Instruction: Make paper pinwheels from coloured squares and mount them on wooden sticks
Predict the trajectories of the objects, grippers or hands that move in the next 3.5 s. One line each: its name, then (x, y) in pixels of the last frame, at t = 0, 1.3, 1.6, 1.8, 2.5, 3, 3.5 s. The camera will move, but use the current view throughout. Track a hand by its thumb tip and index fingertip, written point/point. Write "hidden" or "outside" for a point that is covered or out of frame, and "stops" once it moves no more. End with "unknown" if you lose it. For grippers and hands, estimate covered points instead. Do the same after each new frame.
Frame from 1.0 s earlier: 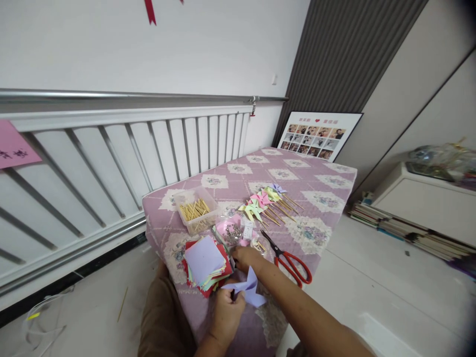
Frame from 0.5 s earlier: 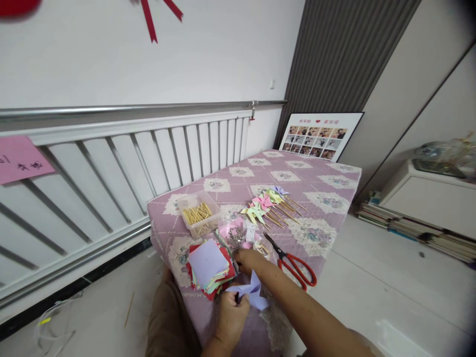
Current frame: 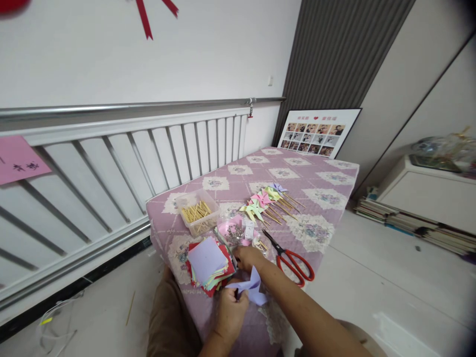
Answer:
lavender paper pinwheel: (251, 287) (241, 279) (241, 278) (241, 279) (253, 286) (257, 287) (259, 290)
small metal pin: hidden hidden (272, 280) (278, 285) (266, 301) (266, 304) (268, 306)
left hand: (247, 291)/(249, 284) (242, 281)/(242, 283) (241, 279)/(240, 282) (241, 279)/(242, 280) (256, 294)/(259, 303) (258, 298)/(256, 313) (259, 301)/(259, 317)
right hand: (234, 261)/(233, 254) (263, 278)/(261, 281) (273, 277)/(273, 283) (279, 283)/(280, 290) (272, 304)/(269, 309) (271, 303)/(267, 309) (273, 305)/(272, 313)

